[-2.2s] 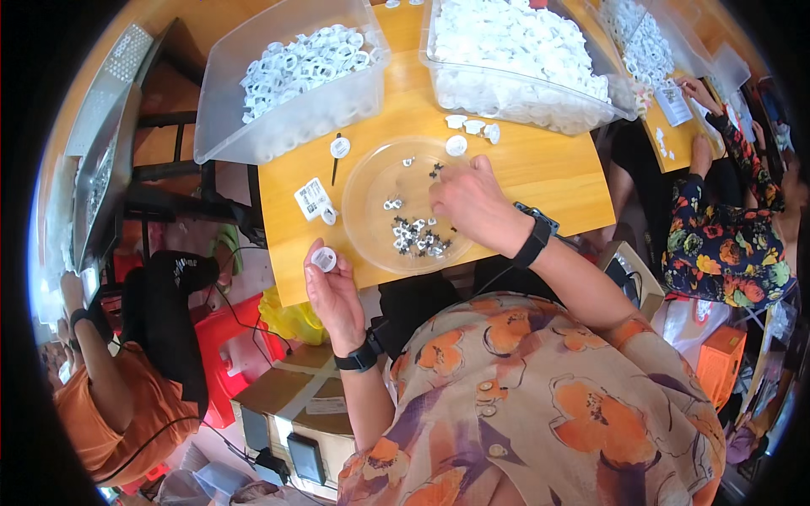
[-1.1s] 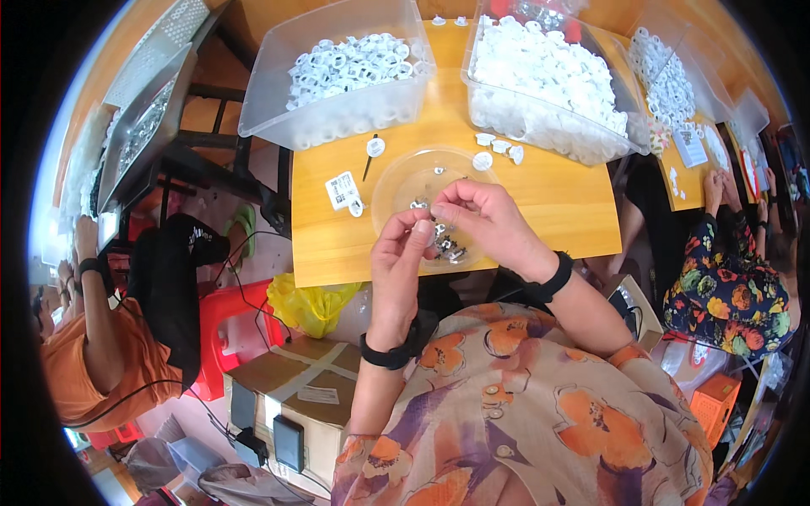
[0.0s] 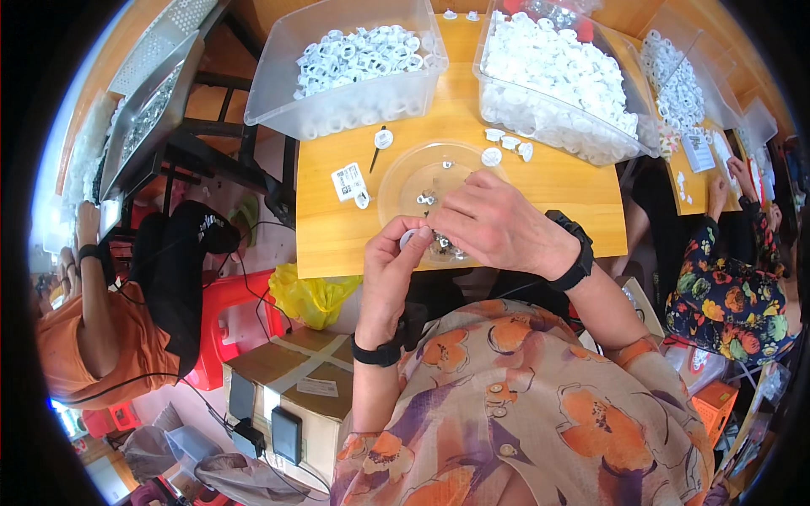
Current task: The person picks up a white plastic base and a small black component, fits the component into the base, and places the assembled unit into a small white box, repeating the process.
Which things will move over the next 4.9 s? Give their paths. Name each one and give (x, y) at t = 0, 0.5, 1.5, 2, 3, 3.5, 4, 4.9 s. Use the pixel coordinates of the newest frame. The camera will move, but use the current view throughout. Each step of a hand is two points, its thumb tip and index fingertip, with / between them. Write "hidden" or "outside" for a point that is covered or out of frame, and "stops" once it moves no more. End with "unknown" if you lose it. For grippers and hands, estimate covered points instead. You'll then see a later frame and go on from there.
round white plastic base: (409, 239) (424, 226) (433, 217) (427, 216) (435, 216) (430, 215) stops
left hand: (427, 228)/(432, 226) (406, 216)/(427, 202) (422, 223)/(428, 197) (423, 226)/(426, 200) (431, 227)/(435, 200) (421, 221)/(426, 195) (420, 222)/(424, 196) (419, 220)/(421, 200)
right hand: (449, 235)/(446, 225) (452, 217)/(457, 212) (445, 223)/(453, 218) (439, 221)/(448, 218) (442, 228)/(455, 218) (443, 222)/(450, 215) (438, 222)/(443, 211) (435, 215)/(436, 208)

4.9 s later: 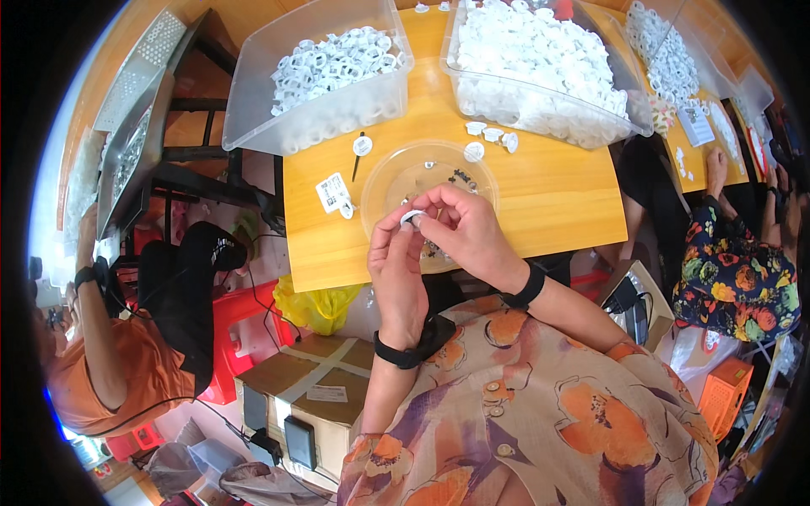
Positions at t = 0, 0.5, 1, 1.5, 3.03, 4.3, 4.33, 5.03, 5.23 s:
round white plastic base: (411, 218) (412, 219) (417, 206) (420, 207) (417, 229) (415, 234) stops
right hand: (419, 220)/(420, 212) (418, 220)/(419, 214) (423, 206)/(424, 200) (425, 214)/(432, 212) (428, 214)/(423, 204) (432, 215)/(430, 208) (432, 215)/(430, 207) (434, 216)/(437, 209) (432, 219)/(435, 214)

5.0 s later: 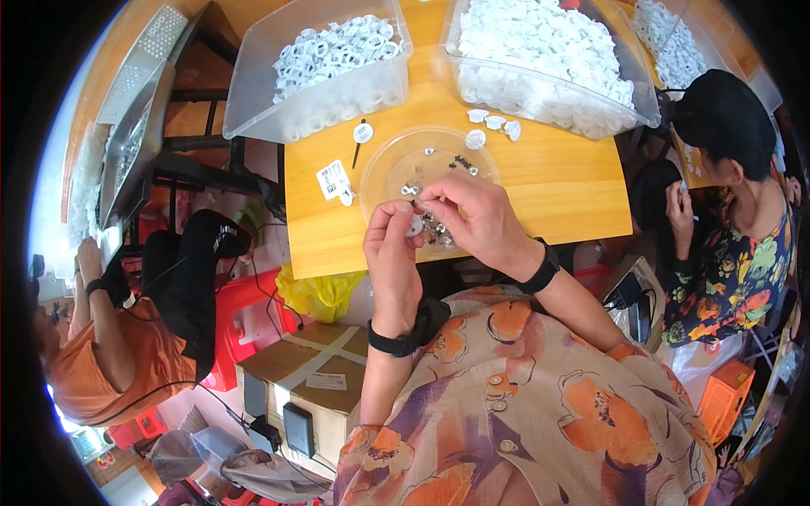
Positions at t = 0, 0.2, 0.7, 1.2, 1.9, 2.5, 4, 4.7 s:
round white plastic base: (414, 225) (416, 225) (417, 212) (422, 205) (422, 198) (416, 198) (414, 211) hidden
left hand: (401, 207)/(408, 207) (402, 208)/(407, 209) (393, 207)/(412, 197) (405, 206)/(417, 188) (415, 209)/(411, 190) (407, 215)/(401, 194) (398, 216)/(403, 198) (319, 217)/(321, 211)
right hand: (432, 204)/(435, 197) (430, 207)/(433, 202) (437, 204)/(442, 196) (437, 204)/(443, 202) (431, 197)/(432, 203) (427, 205)/(430, 204) (420, 203)/(417, 200) (408, 62)/(393, 63)

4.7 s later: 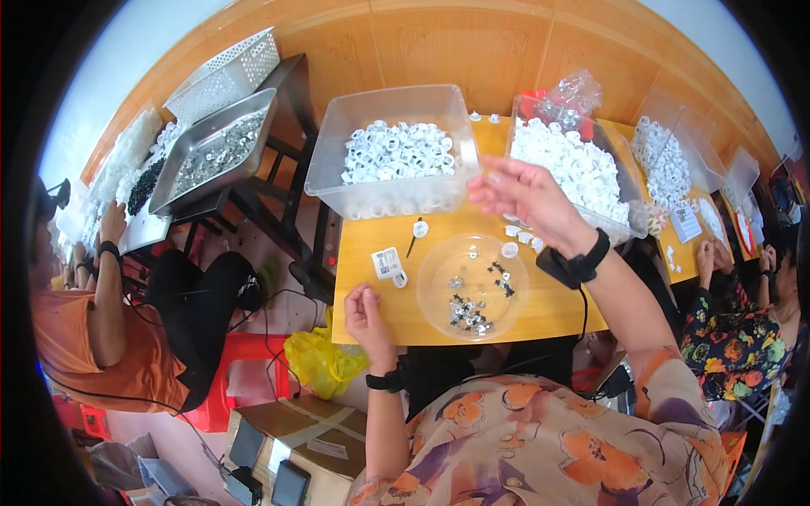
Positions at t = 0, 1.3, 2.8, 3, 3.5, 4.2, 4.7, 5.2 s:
left hand: (368, 291)/(369, 286) (392, 285)/(385, 289) (387, 272)/(379, 282) (386, 274)/(378, 285) (382, 273)/(373, 285) (371, 273)/(375, 287) (358, 269)/(363, 281) (351, 277)/(371, 297)
right hand: (492, 182)/(476, 179) (566, 275)/(569, 287) (550, 273)/(553, 278) (548, 274)/(551, 280) stops

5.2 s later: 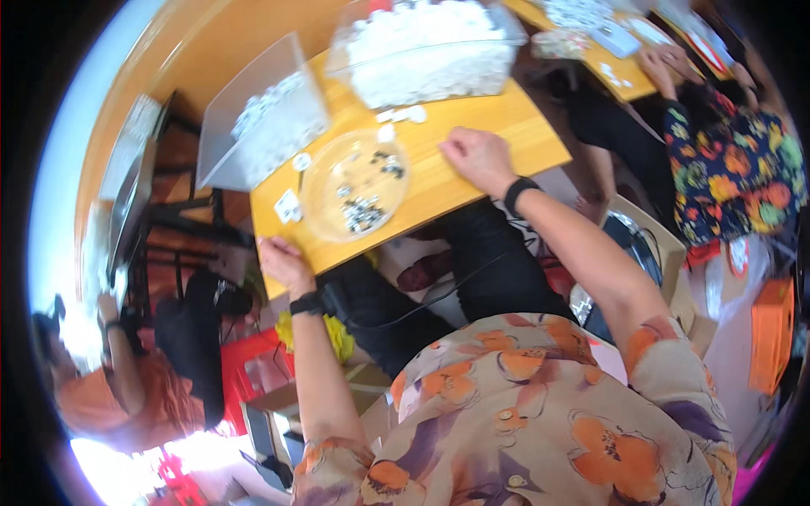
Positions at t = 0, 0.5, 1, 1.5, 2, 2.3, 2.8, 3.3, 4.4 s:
round white plastic base: (386, 133) (386, 133) (386, 133) (386, 133) (386, 133) (386, 133) (386, 133) (397, 138) (335, 223)
left hand: (257, 239)/(282, 248) (249, 250)/(272, 259) (154, 214)/(288, 175) outside/(641, 17) (332, 59)/(497, 15) (242, 145)/(396, 117) (275, 290)/(319, 295) (320, 260)/(349, 262) (321, 233)/(325, 217)
right hand: (442, 146)/(451, 151) (441, 149)/(454, 153) (440, 158)/(454, 163) (443, 162)/(455, 165) (447, 164)/(455, 165) (450, 159)/(459, 162) (422, 136)/(418, 124) (408, 146)/(400, 138) (369, 187)/(363, 172)

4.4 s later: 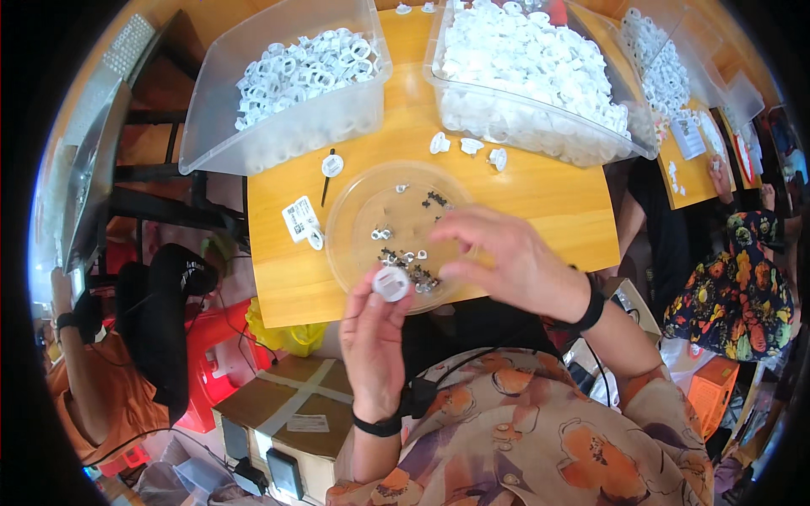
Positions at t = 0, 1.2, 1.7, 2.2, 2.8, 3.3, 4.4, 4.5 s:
round white plastic base: (391, 283) (391, 311) (384, 315) (390, 316) (397, 317) (423, 310) (406, 304) (407, 302)
left hand: (372, 295)/(373, 264) (379, 303)/(389, 288) (370, 305)/(380, 293) unknown
right hand: (453, 263)/(449, 240) (436, 180)/(434, 174) (421, 194)/(424, 190) (434, 196)/(431, 184) (428, 203)/(433, 199) (449, 286)/(448, 277) (440, 282)/(445, 271) (440, 280)/(446, 270)

